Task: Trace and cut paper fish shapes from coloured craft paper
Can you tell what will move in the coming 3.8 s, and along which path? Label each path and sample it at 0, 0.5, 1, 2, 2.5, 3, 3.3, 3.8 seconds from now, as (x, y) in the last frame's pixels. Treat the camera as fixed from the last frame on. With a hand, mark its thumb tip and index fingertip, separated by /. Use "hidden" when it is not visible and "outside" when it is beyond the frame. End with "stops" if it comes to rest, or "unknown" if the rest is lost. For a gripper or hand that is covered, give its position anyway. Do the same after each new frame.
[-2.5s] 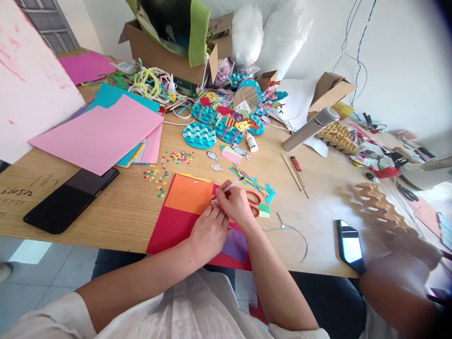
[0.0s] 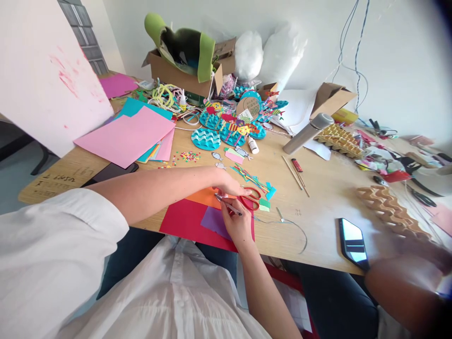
slim pen: (229, 204) (231, 207) (239, 211) (243, 208) (249, 210) (251, 209) (252, 208) (254, 206)
right hand: (224, 203)/(221, 203) (227, 205)/(223, 206) (230, 208)/(228, 208) (230, 206)/(230, 207) (234, 206)/(235, 209) (236, 206)/(238, 208) (237, 204)/(240, 207) (239, 203)/(242, 206)

